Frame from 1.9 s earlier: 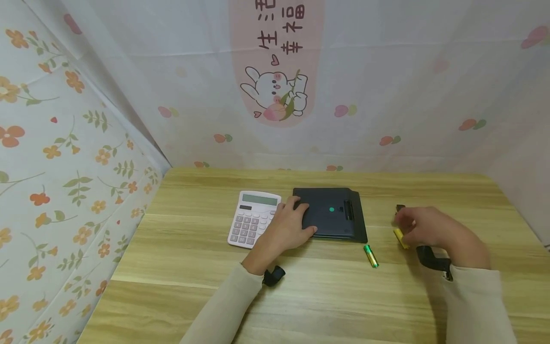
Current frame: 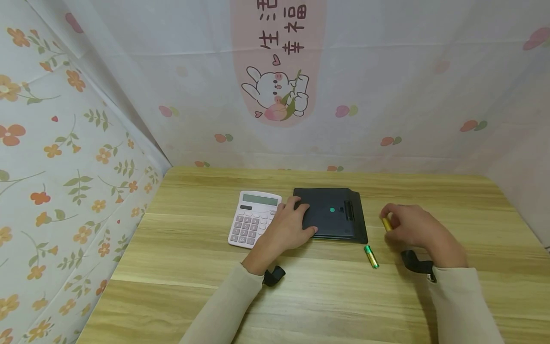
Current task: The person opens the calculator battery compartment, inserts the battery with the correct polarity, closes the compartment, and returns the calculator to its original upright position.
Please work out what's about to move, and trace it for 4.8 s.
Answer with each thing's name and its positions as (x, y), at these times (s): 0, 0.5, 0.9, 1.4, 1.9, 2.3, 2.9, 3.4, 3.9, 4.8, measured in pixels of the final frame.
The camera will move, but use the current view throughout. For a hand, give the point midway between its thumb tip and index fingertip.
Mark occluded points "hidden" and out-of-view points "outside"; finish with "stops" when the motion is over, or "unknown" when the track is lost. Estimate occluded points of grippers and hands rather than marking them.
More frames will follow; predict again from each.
yellow battery: (388, 226) (383, 222) (380, 220) (378, 215) (379, 213) (377, 211) (372, 209) stops
right hand: (390, 229) (385, 226) (381, 224) (379, 213) (382, 210) (379, 208) (375, 207) (373, 210) (374, 208) (372, 206)

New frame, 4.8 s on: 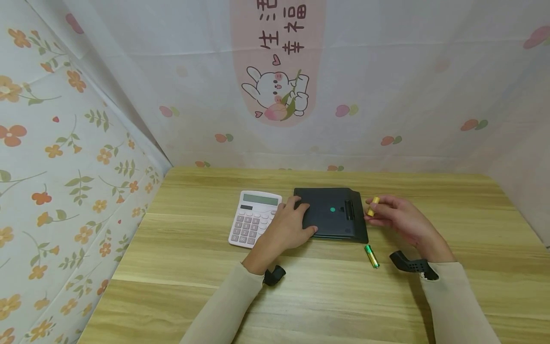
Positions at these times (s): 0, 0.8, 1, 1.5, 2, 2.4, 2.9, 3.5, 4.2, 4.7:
yellow battery: (373, 206) (371, 207) (371, 208) (370, 207) (368, 208) (366, 207) (359, 207) (352, 204) (349, 207) (348, 207)
right hand: (373, 205) (371, 203) (370, 202) (370, 201) (368, 203) (366, 202) (360, 203) (351, 200) (348, 202) (348, 203)

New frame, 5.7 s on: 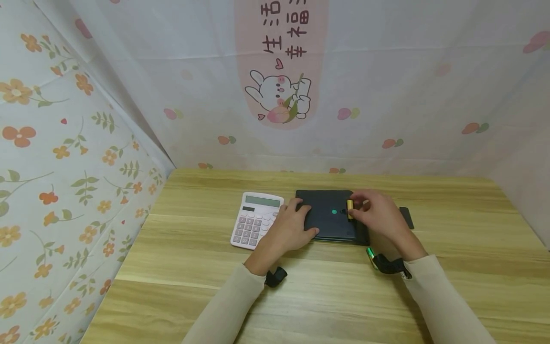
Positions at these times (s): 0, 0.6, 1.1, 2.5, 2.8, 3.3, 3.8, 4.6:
right hand: (353, 206) (352, 214) stops

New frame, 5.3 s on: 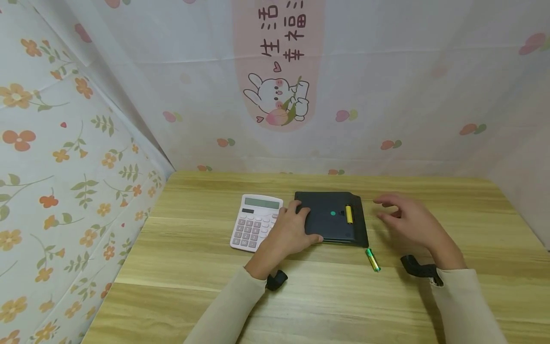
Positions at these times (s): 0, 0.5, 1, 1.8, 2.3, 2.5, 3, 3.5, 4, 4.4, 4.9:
black battery cover: (405, 216) (405, 216) (405, 216) (404, 218) (404, 218) (404, 218) (400, 219) (398, 219) (396, 218) (393, 217) (385, 217)
right hand: (379, 209) (398, 212) (403, 216) (403, 220) (403, 220) (402, 220) (398, 224) (396, 225) (393, 223) (391, 223) (383, 222)

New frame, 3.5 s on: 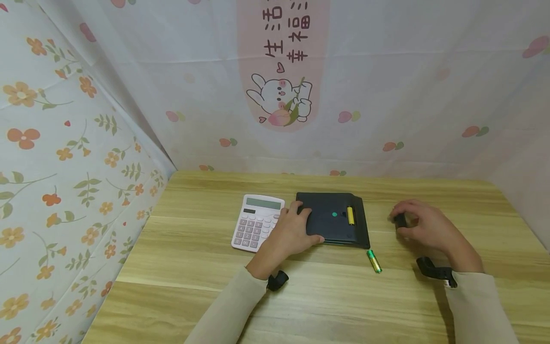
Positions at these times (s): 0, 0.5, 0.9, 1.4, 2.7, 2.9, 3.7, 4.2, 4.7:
black battery cover: (400, 221) (398, 220) (395, 219) (387, 218) (374, 218) (373, 218) (364, 216) (359, 216) (357, 217)
right hand: (397, 226) (395, 225) (392, 224) (385, 223) (373, 222) (371, 222) (364, 219) (357, 220) (352, 220)

